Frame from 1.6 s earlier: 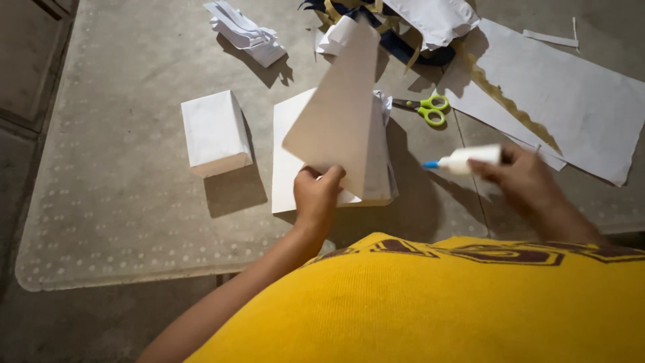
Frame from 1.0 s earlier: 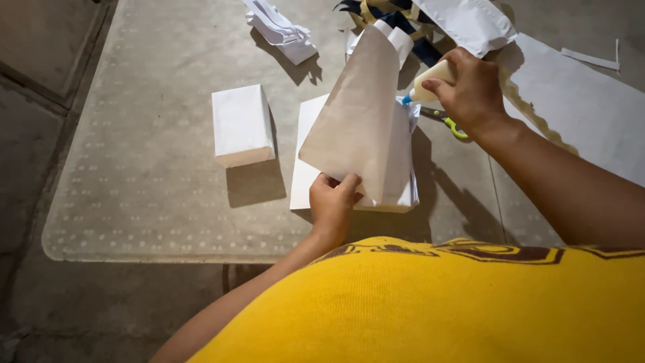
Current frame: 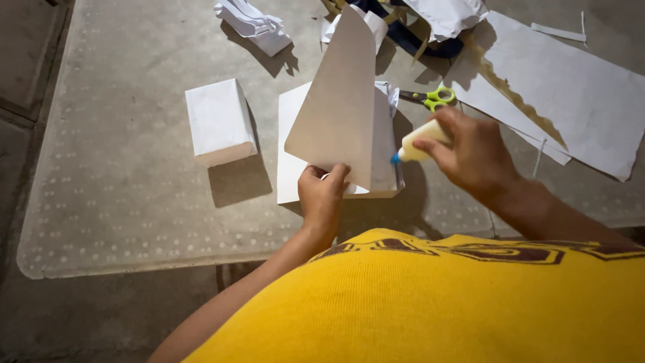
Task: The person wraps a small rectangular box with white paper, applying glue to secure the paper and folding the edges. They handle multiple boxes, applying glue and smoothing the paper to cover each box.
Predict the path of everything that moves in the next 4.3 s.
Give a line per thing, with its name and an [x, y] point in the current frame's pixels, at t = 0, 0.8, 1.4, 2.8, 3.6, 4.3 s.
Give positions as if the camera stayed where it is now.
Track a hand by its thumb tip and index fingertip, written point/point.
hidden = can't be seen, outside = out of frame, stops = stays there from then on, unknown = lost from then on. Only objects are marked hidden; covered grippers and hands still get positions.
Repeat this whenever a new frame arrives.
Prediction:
white glue bottle with blue tip: [423, 141] [469, 174] [502, 170] stops
white wrapping paper sheet: [331, 116] [340, 116] [375, 127] [374, 136] [378, 144] [371, 149]
left hand: [344, 164]/[341, 165] [360, 164]/[354, 161] [362, 183]/[384, 157] [384, 193]/[390, 141] [381, 175]/[382, 123] [378, 157]/[385, 118]
right hand: [414, 144]/[429, 122] [451, 164]/[448, 149] [422, 173]/[408, 174] [463, 187]/[484, 178] [444, 122]/[433, 119] [440, 158]/[424, 169]

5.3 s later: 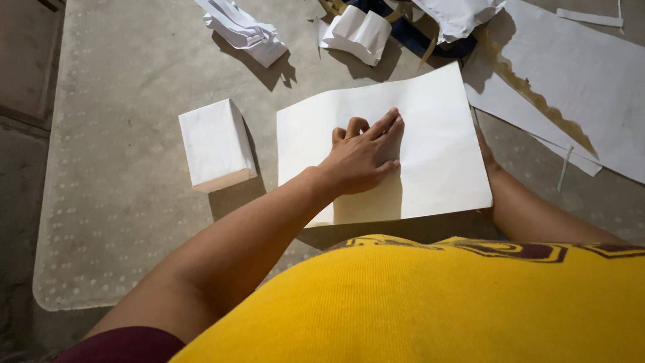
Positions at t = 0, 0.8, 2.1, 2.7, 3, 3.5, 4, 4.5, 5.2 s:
white wrapping paper sheet: [378, 151] [371, 155] [380, 168] [375, 163] [374, 161] [368, 150] [363, 151] [365, 152] [356, 145]
left hand: [391, 169]/[397, 122] [401, 166]/[396, 125] [404, 106]/[406, 95] [408, 131]/[410, 130] [395, 93]/[399, 88] [377, 170]/[370, 134] [369, 168]/[357, 129] [366, 132]/[355, 96] [362, 169]/[355, 135]
right hand: [467, 147]/[445, 152] [432, 153]/[437, 142] [404, 194]/[410, 150] [401, 195]/[410, 158] [399, 192]/[405, 155] [388, 177]/[386, 139] [370, 125]/[370, 91] [383, 190]/[379, 151] [446, 211]/[435, 200]

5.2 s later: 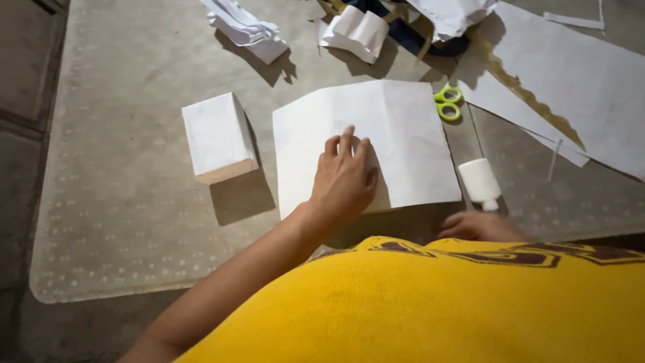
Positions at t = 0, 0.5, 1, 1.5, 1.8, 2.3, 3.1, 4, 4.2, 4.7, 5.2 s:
white wrapping paper sheet: [365, 149] [366, 138] [355, 105] [321, 72] [346, 74] [399, 140] [406, 163] [410, 172] [410, 174] [405, 165] [399, 159]
long white rectangular box: hidden hidden [351, 168] [375, 71] [398, 67] [363, 141] [365, 163] [366, 173] [367, 176] [362, 164] [370, 154]
left hand: [372, 174]/[364, 140] [377, 163]/[369, 152] [333, 125]/[339, 114] [356, 126]/[348, 89] [338, 81]/[372, 73] [330, 138]/[339, 117] [333, 112]/[347, 117] [319, 123]/[340, 121] [323, 120]/[346, 124] [313, 121]/[341, 110] [348, 140]/[344, 116]
right hand: [455, 215]/[443, 204] [403, 212]/[394, 207] [376, 165]/[367, 150] [382, 130]/[383, 78] [392, 137]/[394, 78] [362, 186]/[356, 148] [359, 174]/[344, 134] [360, 167]/[326, 122] [356, 166]/[333, 120] [347, 154]/[353, 111] [374, 154]/[364, 130]

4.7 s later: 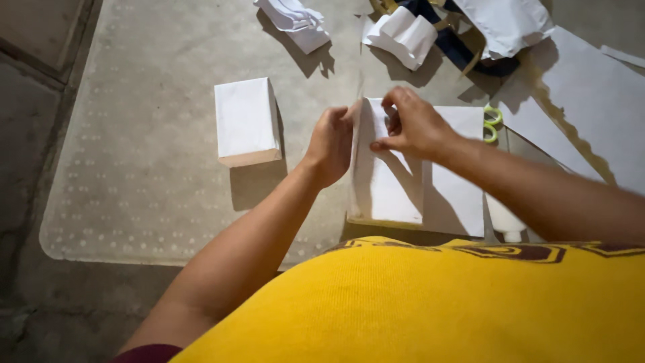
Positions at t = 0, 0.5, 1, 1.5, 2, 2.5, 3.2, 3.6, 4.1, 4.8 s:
white glue bottle with blue tip: [506, 217] [506, 217] [506, 217] [506, 217] [506, 217] [497, 193] [432, 68] [416, 83] [424, 141] [413, 99]
white wrapping paper sheet: [431, 169] [425, 163] [422, 151] [423, 154] [422, 150] [420, 151] [425, 159] [425, 161] [423, 155] [426, 161]
long white rectangular box: [390, 161] [399, 153] [402, 148] [395, 149] [397, 148] [389, 148] [396, 151] stops
left hand: [347, 113]/[376, 106] [378, 136]/[375, 113] [386, 135]/[384, 109] [353, 142]/[356, 136] [395, 155]/[371, 125] [406, 149]/[378, 134] [367, 130]/[362, 136] [369, 132]/[363, 138] stops
right hand: [375, 151]/[386, 108] [402, 154]/[395, 129] [410, 162]/[396, 144] [405, 162]/[388, 146] [404, 164]/[392, 150] [482, 207]/[491, 165] [410, 68]/[435, 49] [399, 87]/[421, 70] [408, 147]/[430, 131] [400, 98]/[422, 81]

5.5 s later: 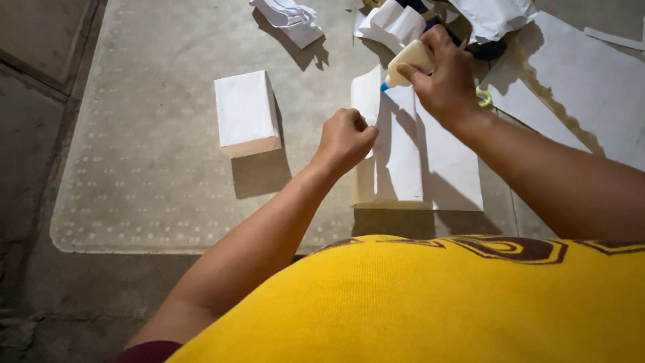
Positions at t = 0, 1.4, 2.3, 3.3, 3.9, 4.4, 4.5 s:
white glue bottle with blue tip: [409, 64] [458, 170] [486, 177] stops
white wrapping paper sheet: [423, 151] [424, 146] [417, 138] [428, 143] stops
left hand: [371, 130]/[363, 136] [369, 124]/[368, 123] [377, 158]/[378, 124] [380, 156]/[390, 123] [392, 84]/[396, 50] [407, 126]/[402, 85] [404, 144]/[401, 104]
right hand: [395, 63]/[418, 46] [471, 162]/[467, 153] [406, 162]/[414, 153] [401, 212]/[391, 191] [401, 211]/[395, 192] [408, 211]/[398, 195] [410, 210]/[397, 195]

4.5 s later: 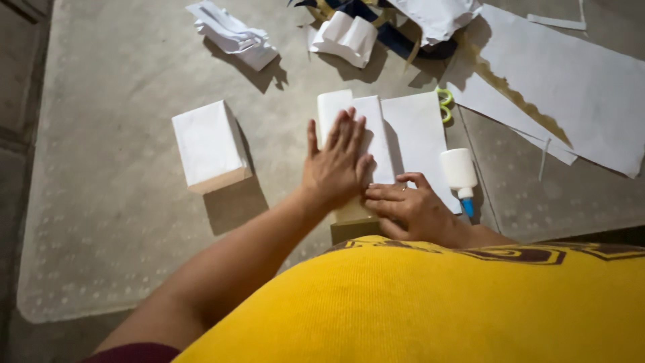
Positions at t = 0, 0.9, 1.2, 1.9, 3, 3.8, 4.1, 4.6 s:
white glue bottle with blue tip: [460, 173] [460, 173] [460, 173] [460, 173] [460, 173] [441, 99] [387, 81] [375, 79]
white wrapping paper sheet: [390, 156] [368, 169] [364, 162] [368, 163] [371, 165] [377, 159] stops
long white rectangular box: [359, 157] [339, 165] [335, 165] [338, 167] [342, 171] [348, 163] stops
left hand: [368, 154]/[359, 116] [331, 212]/[305, 173] [329, 210]/[285, 164] [307, 130]/[287, 110] [312, 240]/[323, 244] [349, 195]/[311, 143] stops
right hand: [383, 219]/[368, 206] [322, 139]/[319, 105] [330, 195]/[320, 160] [362, 223]/[346, 170] [370, 213]/[357, 159] [426, 108]/[442, 89] [374, 89]/[390, 69] [361, 86]/[380, 69]

